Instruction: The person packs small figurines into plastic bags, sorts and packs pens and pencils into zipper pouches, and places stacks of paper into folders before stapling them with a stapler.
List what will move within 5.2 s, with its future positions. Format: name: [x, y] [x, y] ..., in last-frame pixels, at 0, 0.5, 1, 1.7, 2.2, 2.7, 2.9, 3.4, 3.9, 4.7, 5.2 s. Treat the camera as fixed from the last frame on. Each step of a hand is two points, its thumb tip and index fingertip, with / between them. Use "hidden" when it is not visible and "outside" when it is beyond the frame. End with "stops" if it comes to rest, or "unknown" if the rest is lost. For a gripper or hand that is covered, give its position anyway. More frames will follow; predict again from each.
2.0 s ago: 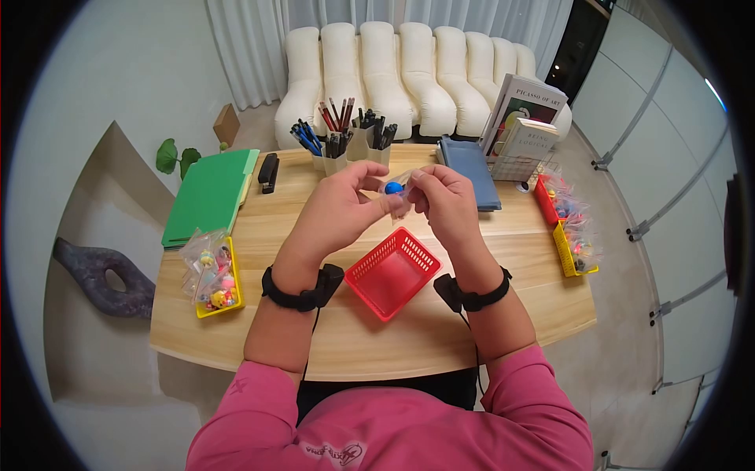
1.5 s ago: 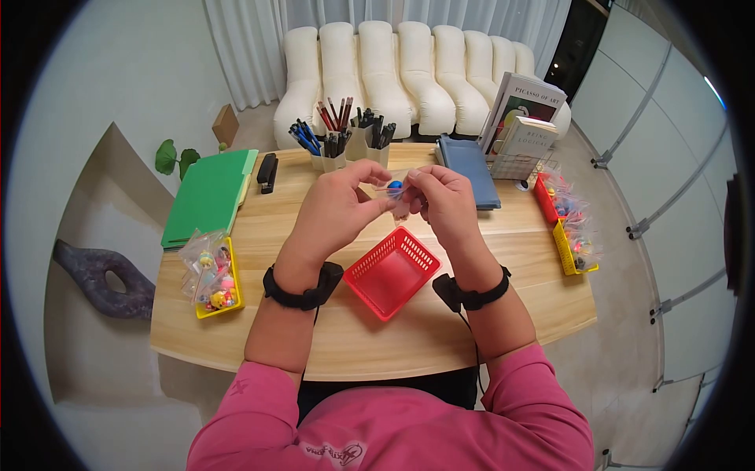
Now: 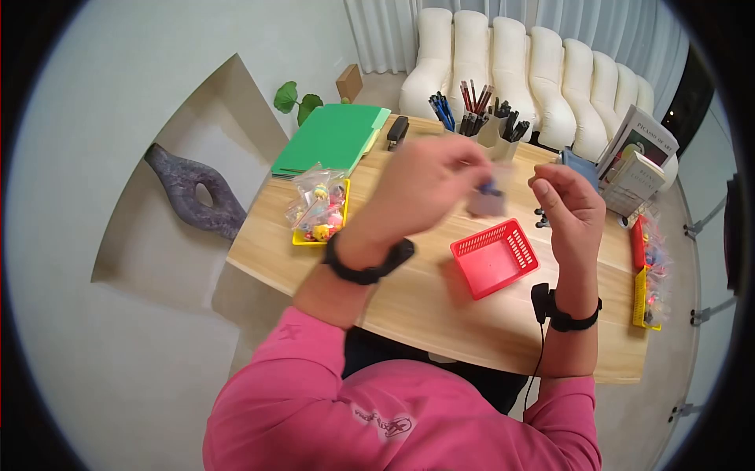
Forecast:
small plastic bag with blue figurine: [486, 195] [317, 208] [329, 212] [322, 202] [684, 258] stops
yellow basket of bagged figurines: [322, 214] [322, 214] [322, 214] [322, 214] [322, 214] [326, 218] [334, 224] [487, 283] [591, 301] [631, 259] [631, 248]
empty red basket: [494, 258] [494, 258] [494, 258] [494, 258] [494, 258] [497, 261] [515, 291] [598, 361] [604, 363] [612, 358] [612, 359]
left hand: [485, 174]/[482, 170] [302, 181]/[303, 186] [309, 186]/[301, 179] [335, 196]/[309, 164] [282, 200]/[267, 187] [300, 234]/[300, 234] [307, 244]/[312, 239] [446, 295]/[444, 293] [568, 317]/[564, 316] [618, 274]/[617, 277] [621, 262]/[621, 265]
right hand: [540, 182]/[537, 173] [565, 238]/[558, 227] outside outside [477, 410]/[495, 389] [507, 281]/[500, 291] [533, 302]/[524, 309] [602, 377]/[595, 384] [610, 376]/[603, 382] [619, 370]/[615, 378] [620, 367]/[616, 375]

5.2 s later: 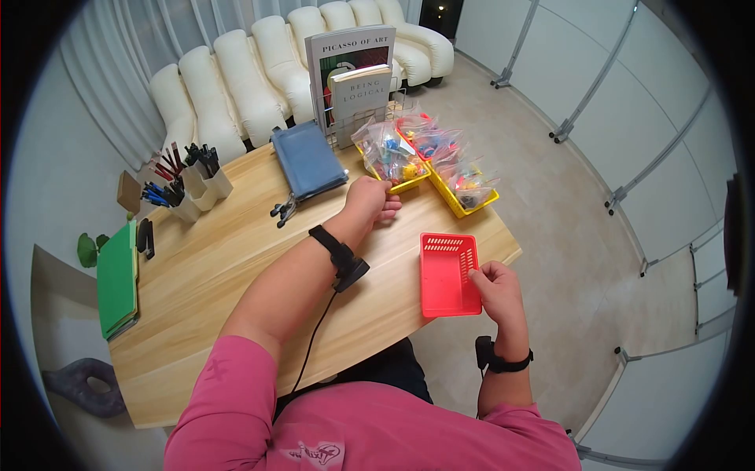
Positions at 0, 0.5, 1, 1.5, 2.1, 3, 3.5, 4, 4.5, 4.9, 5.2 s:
empty red basket: [451, 276] [451, 274] [448, 276] [432, 241] [428, 215] [430, 201] [418, 203] [427, 203] stops
left hand: [389, 184]/[394, 185] [385, 175]/[390, 178] [382, 171]/[387, 179] [320, 199]/[330, 207] [149, 229]/[169, 234] [128, 240]/[147, 246] [151, 239]/[166, 249] [109, 218]/[112, 215] [178, 221]/[166, 208] stops
right hand: [472, 270]/[475, 279] [473, 271]/[476, 278] [470, 268]/[474, 277] [454, 241]/[469, 234] [408, 250]/[419, 251] [407, 233]/[420, 237] [372, 223]/[389, 209] [176, 201]/[188, 188] [192, 218]/[197, 197] stops

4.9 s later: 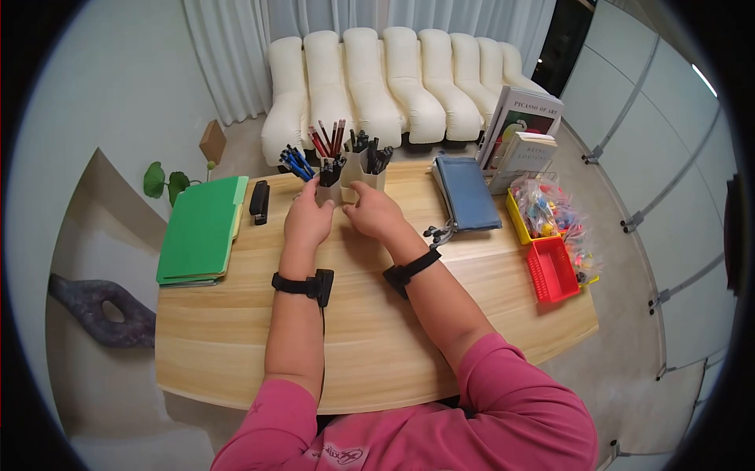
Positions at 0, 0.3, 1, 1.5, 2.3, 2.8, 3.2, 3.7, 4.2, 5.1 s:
cream hexagonal pen holder: [323, 188] [325, 189] [329, 230] [331, 241] stops
cream hexagonal pen holder: [363, 179] [364, 177] [371, 221] [375, 247] stops
bunch of black pens: [330, 172] [330, 172] [330, 172] [337, 231] [335, 227] [334, 226] [329, 224] [316, 259] [326, 322] [323, 319]
bunch of black pens: [377, 159] [377, 159] [377, 159] [377, 159] [386, 211] [393, 206] [403, 201] [424, 239] [372, 311] [354, 311]
left hand: [330, 202]/[316, 181] [329, 200]/[317, 183] [336, 250]/[319, 237] [356, 251]/[323, 230] [350, 231]/[336, 226] [346, 226]/[339, 217] [344, 221]/[335, 214] [321, 231]/[313, 223] [341, 305]/[324, 306] [334, 320]/[307, 299]
right hand: [348, 208]/[356, 188] [347, 207]/[355, 192] [357, 256]/[366, 244] [396, 230]/[415, 201] [373, 228]/[386, 214] [386, 212]/[393, 199] [393, 202]/[399, 190] [425, 219]/[424, 204] [355, 300]/[367, 295] [349, 322]/[369, 300]

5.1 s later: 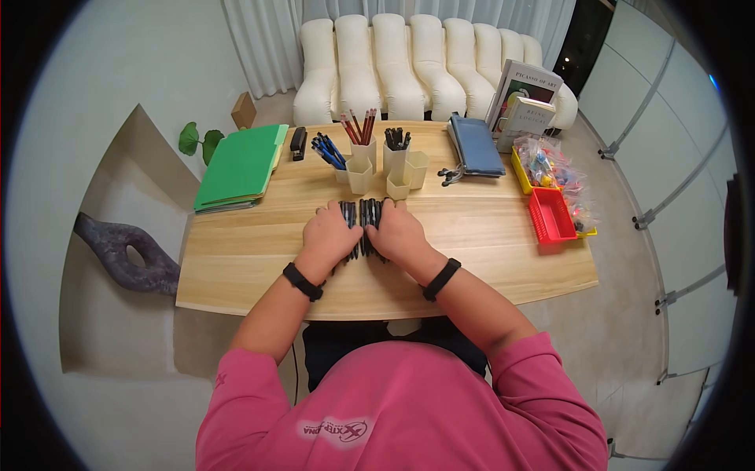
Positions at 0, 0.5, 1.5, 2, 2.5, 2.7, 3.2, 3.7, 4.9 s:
bunch of black pens: [398, 140] [398, 140] [395, 139] [418, 170] [409, 229] [403, 228] [403, 223] [411, 221] [403, 227]
left hand: [357, 228]/[336, 211] [338, 189]/[310, 173] [311, 163]/[306, 160] [288, 167]/[294, 171] [293, 171]/[298, 174] [296, 171]/[301, 174] [299, 172]/[304, 175] [301, 172]/[305, 175] [343, 143]/[335, 147]
right hand: [370, 229]/[388, 213] [394, 151]/[418, 132] [384, 120]/[394, 120] [396, 124]/[407, 127] [391, 201]/[399, 198] [384, 200]/[393, 197] [380, 194]/[386, 191] [408, 197]/[421, 191] [339, 129]/[355, 113]

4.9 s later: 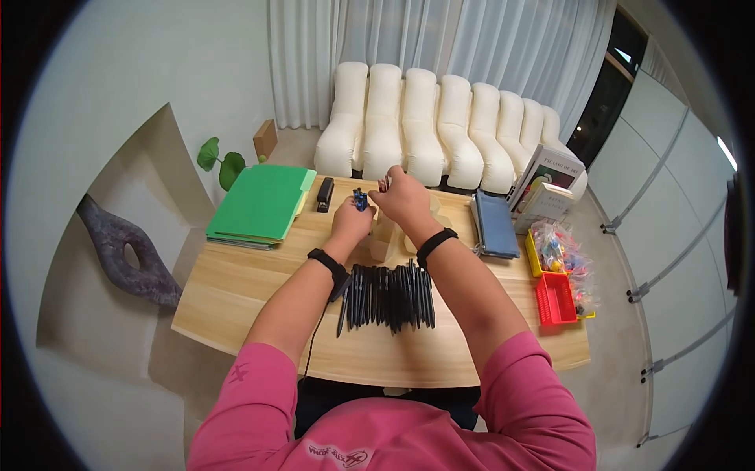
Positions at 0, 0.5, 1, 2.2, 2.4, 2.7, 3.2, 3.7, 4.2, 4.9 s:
cream hexagonal pen holder: [380, 238] [380, 238] [380, 238] [388, 233] [394, 223] [396, 213] [393, 195] [386, 183] stops
cream hexagonal pen holder: [420, 230] [420, 230] [420, 230] [432, 231] [427, 225] [420, 216] [415, 197] [408, 185] stops
bunch of blue pens: [359, 203] [339, 188] [290, 293] [320, 306] stops
bunch of red pencils: [385, 187] [392, 204] [334, 288] [338, 301] stops
gray mesh zipper pouch: [495, 225] [495, 225] [495, 225] [495, 225] [495, 225] [495, 225] [495, 225] [495, 225] [495, 225] [507, 201]
left hand: [374, 207]/[364, 208] [349, 173]/[352, 182] [308, 279]/[298, 285] [389, 264]/[364, 212] [396, 256]/[375, 210] [397, 244]/[381, 206] [391, 224]/[382, 189] [386, 209]/[379, 175] [382, 206]/[371, 160] [351, 340]/[350, 307]
right hand: [375, 194]/[393, 181] [387, 169]/[395, 170] [323, 244]/[337, 249] [439, 252]/[458, 216] [430, 245]/[444, 216] [424, 234]/[432, 222] [423, 211]/[428, 206] [417, 197]/[422, 191] [432, 195]/[442, 182] [525, 215]/[527, 219]

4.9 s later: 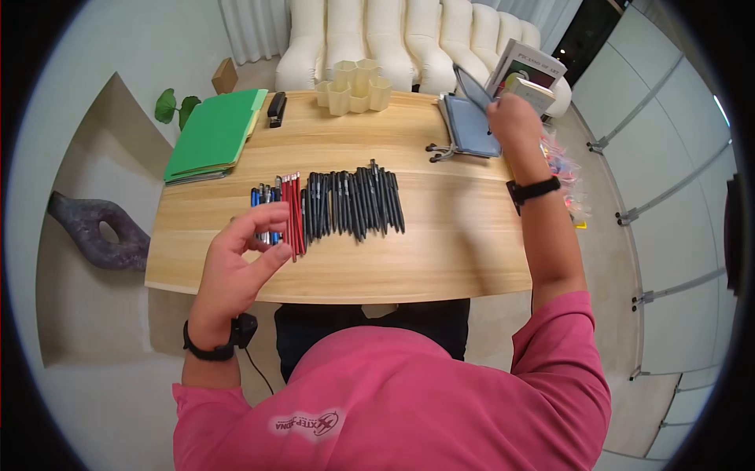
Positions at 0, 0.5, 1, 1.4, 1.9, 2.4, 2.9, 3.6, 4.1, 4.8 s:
bunch of black pens: [385, 199] [385, 199] [385, 199] [385, 199] [389, 207] [397, 214] [403, 206] [413, 194] [411, 202] [433, 233]
gray mesh zipper pouch: [477, 92] [443, 239] [446, 234] [452, 223] [454, 222] [453, 220] [455, 220] stops
left hand: [291, 249]/[286, 211] [417, 322]/[434, 281] [429, 303]/[439, 264] [398, 216]/[395, 212] [411, 195]/[392, 177] [421, 218]/[400, 182] [411, 220]/[396, 211] [432, 200]/[427, 182] [430, 188]/[428, 187] [447, 222]/[452, 226]
right hand: [498, 105]/[500, 110] [464, 267]/[467, 269] [478, 244]/[475, 249] [465, 246]/[465, 249] [469, 246]/[469, 251] [470, 247]/[471, 250] [469, 248]/[470, 251] [477, 244]/[475, 247] [474, 246]/[474, 248] [468, 252]/[469, 250]

